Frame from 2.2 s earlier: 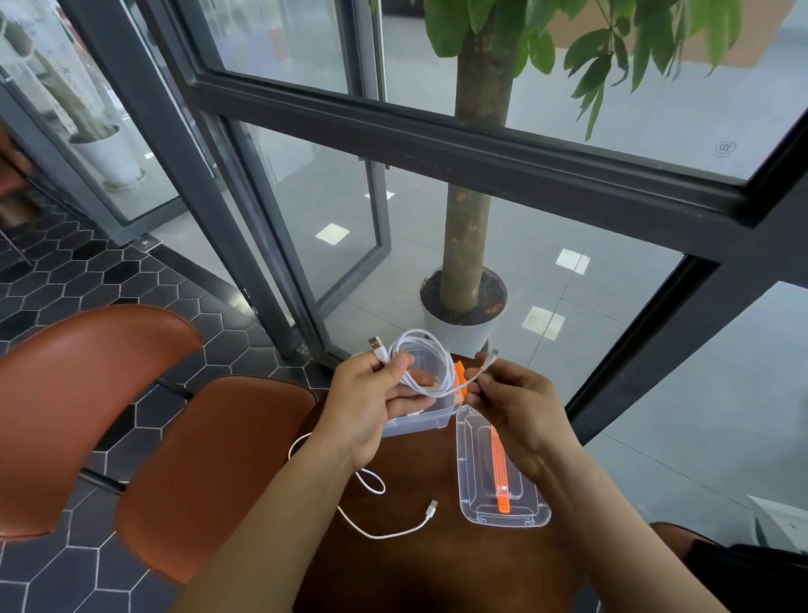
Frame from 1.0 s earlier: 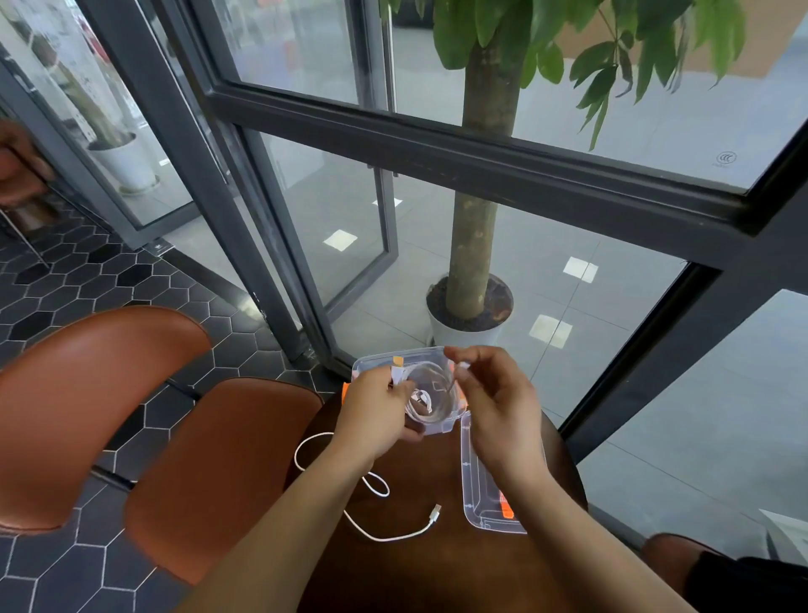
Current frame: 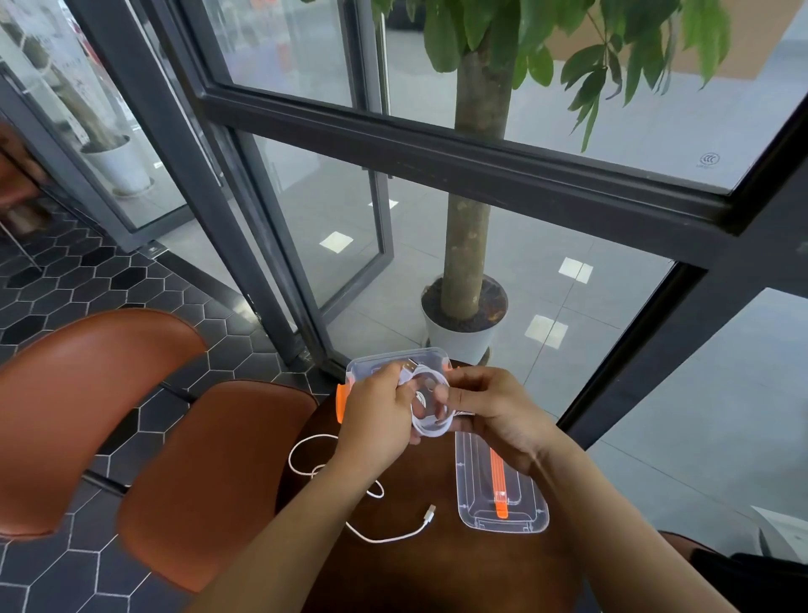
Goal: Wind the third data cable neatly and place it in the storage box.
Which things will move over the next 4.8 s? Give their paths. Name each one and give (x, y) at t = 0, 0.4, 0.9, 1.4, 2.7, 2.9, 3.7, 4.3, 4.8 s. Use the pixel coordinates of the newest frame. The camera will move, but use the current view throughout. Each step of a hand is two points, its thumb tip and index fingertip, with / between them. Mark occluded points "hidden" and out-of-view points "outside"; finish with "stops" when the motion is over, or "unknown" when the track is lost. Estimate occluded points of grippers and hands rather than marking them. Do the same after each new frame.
white data cable: (429, 401) (431, 391) (433, 383) (431, 388) (420, 387) (420, 392) (412, 406) (412, 402) (422, 410)
left hand: (408, 375)/(411, 380) (421, 373)/(415, 339) (413, 368)/(414, 349) (399, 380)/(413, 374) (408, 370)/(407, 355) (408, 376)/(412, 368) (398, 396)/(406, 387) (396, 388)/(405, 384) (410, 404)/(420, 397)
right hand: (436, 387)/(425, 391) (438, 380)/(428, 385) (443, 374)/(430, 385) (437, 377)/(431, 388) (430, 375)/(421, 384) (428, 377)/(425, 376) (438, 398)/(425, 400) (422, 401)/(414, 405) (433, 397)/(424, 402)

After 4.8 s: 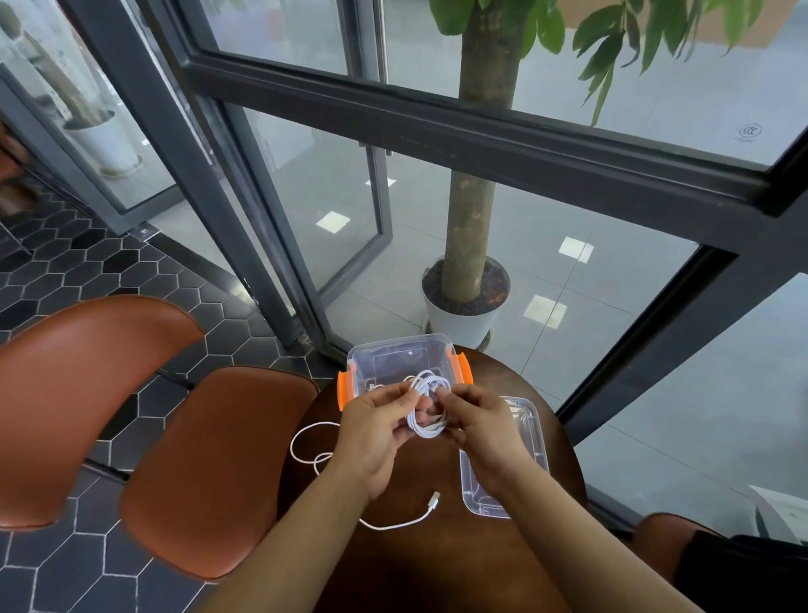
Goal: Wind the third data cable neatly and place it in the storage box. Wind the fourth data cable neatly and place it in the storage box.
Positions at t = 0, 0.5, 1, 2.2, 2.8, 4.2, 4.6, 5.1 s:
white data cable: (428, 403) (423, 405) (426, 397) (383, 397) stops
white data cable: (319, 463) (319, 463) (319, 463) (319, 463) (319, 463) (334, 455) (315, 466) (381, 513)
left hand: (416, 397)/(426, 390) (409, 393)/(416, 387) (363, 410)/(359, 391) (381, 401)/(365, 369) (382, 401)/(368, 372) (376, 516)/(384, 517) (384, 470)/(388, 458) (340, 403)/(368, 402)
right hand: (440, 389)/(430, 395) (439, 394)/(434, 395) (438, 387)/(436, 390) (391, 385)/(389, 390) (391, 387)/(390, 382) (409, 507)/(413, 522) (406, 461)/(400, 469) (388, 454)/(385, 468)

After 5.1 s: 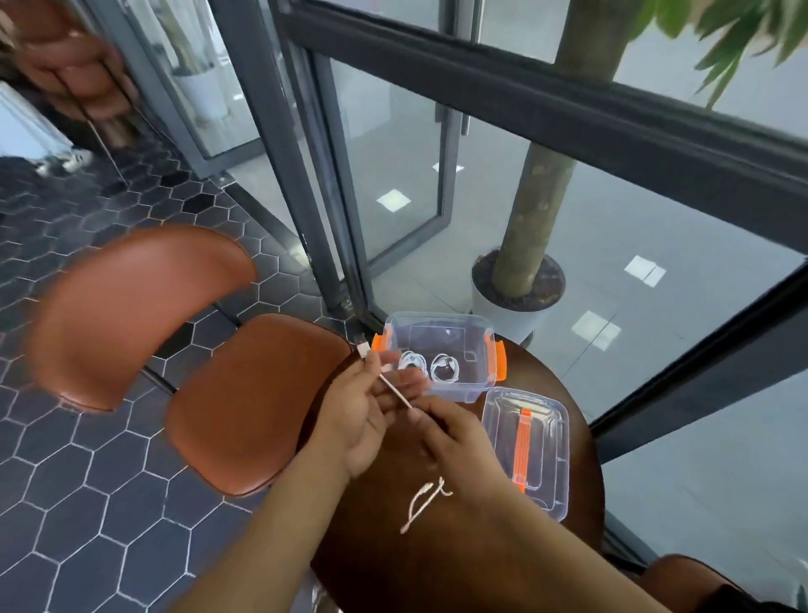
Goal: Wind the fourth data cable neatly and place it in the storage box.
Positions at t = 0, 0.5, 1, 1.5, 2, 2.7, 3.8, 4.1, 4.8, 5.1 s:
white data cable: (407, 404) (391, 468) (369, 413) (339, 443) (329, 404) (338, 379) (317, 371) (309, 357) (346, 400) (331, 401)
left hand: (374, 352)/(401, 358) (325, 332)/(357, 344) (336, 416)/(351, 430) (338, 383)/(361, 394) (232, 309)/(245, 314) (327, 362)/(345, 397) (279, 330)/(295, 322) (252, 311)/(255, 312) (328, 355)/(357, 375) (348, 373)/(349, 404)
right hand: (411, 411)/(405, 424) (382, 441)/(384, 462) (350, 380)/(352, 396) (343, 414)/(348, 421) (380, 448)/(398, 462) (370, 343)/(373, 364) (388, 411)/(383, 413) (398, 417)/(398, 425) (383, 364)/(391, 381) (363, 331)/(370, 341)

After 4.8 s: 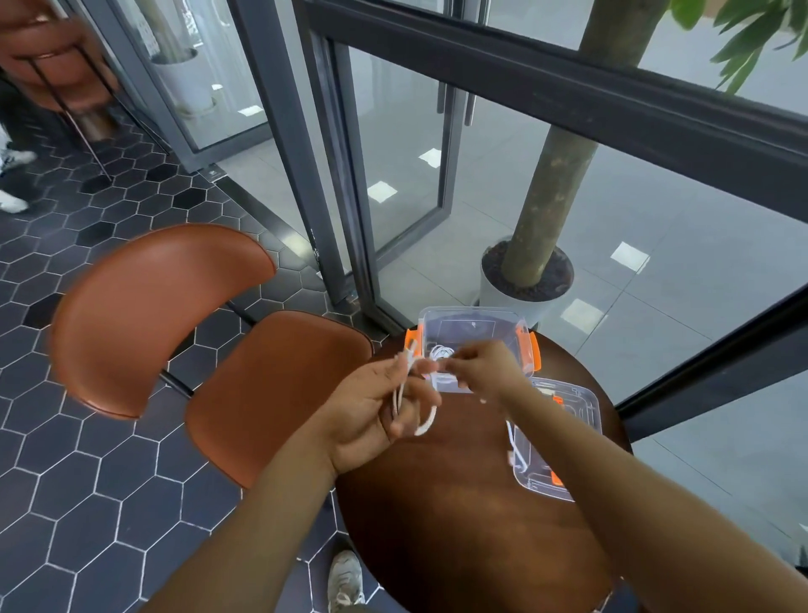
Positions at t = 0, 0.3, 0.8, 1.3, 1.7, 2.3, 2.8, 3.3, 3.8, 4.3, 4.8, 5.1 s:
white data cable: (414, 398) (405, 400) (413, 398) (410, 379) (435, 420) (412, 395) (421, 371) (428, 379) (437, 393) (449, 385) (456, 401) (446, 408)
left hand: (408, 355)/(436, 374) (421, 372)/(426, 403) (410, 351)/(433, 368) (390, 335)/(407, 351) (444, 398)/(448, 428) (407, 357)/(430, 367) (413, 335)/(414, 365) (418, 353)/(408, 374) (433, 369)/(435, 384) (434, 377)/(443, 379) (441, 392)/(453, 397) (435, 401)/(439, 410)
right hand: (441, 361)/(450, 377) (432, 329)/(442, 339) (414, 399)/(412, 407) (440, 424)/(441, 435) (466, 369)/(466, 387) (430, 377)/(433, 387) (438, 398)/(427, 399) (444, 400)/(439, 399) (454, 397)/(453, 393) (484, 386)/(482, 385) (475, 409)/(469, 405) (474, 383)/(467, 369)

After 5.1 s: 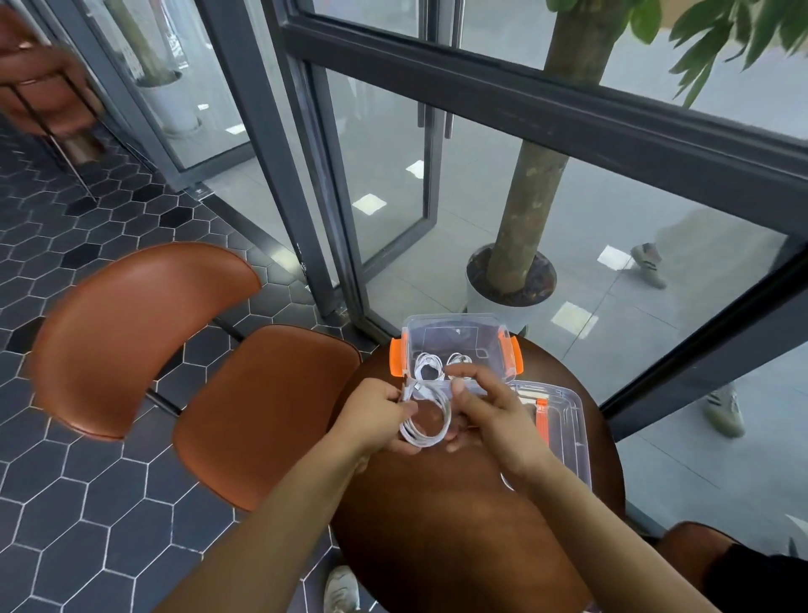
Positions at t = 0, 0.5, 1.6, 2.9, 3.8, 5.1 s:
white data cable: (425, 412) (421, 403) (442, 411) (436, 416) (449, 427) (485, 426)
left hand: (415, 406)/(420, 415) (403, 405)/(410, 413) (423, 397)/(425, 409) (425, 388)/(437, 405) (436, 415)/(449, 418) (471, 410)/(481, 415)
right hand: (450, 387)/(443, 373) (453, 389)/(453, 381) (457, 385)/(440, 398) (453, 399)/(454, 392) (460, 409)/(458, 405) (499, 414)/(496, 414)

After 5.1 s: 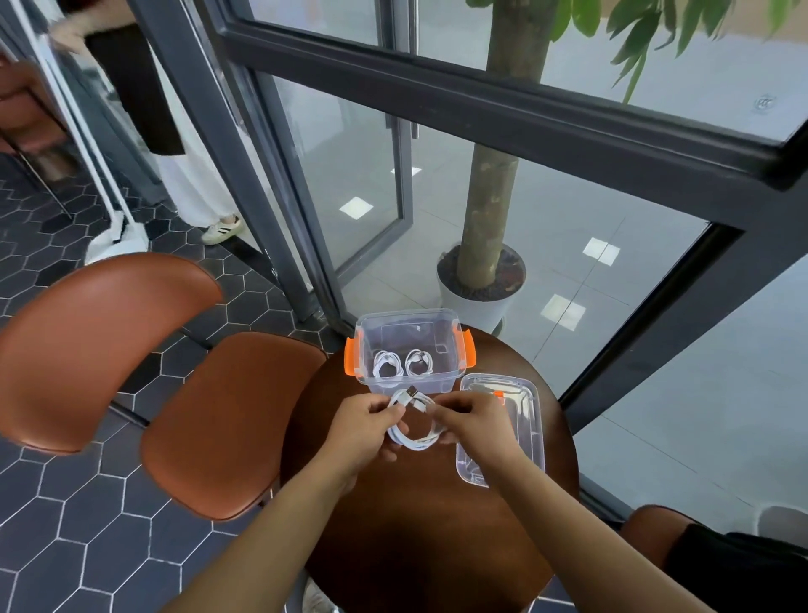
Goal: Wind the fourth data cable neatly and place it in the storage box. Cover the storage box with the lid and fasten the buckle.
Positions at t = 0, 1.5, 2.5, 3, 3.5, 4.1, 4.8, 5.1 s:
white data cable: (414, 418) (422, 362) stops
left hand: (399, 403)/(411, 407) (373, 371)/(369, 358) (372, 372)/(356, 326) (377, 366)/(356, 326) (378, 364)/(356, 326) (390, 354)/(370, 320) (464, 434)/(453, 411) (467, 439)/(453, 420)
right hand: (429, 406)/(427, 406) (433, 352)/(434, 354) (419, 346)/(421, 347) (431, 351)/(426, 348) (422, 357)/(424, 348) (433, 339)/(432, 334) (530, 442)/(537, 429) (532, 457)/(537, 452)

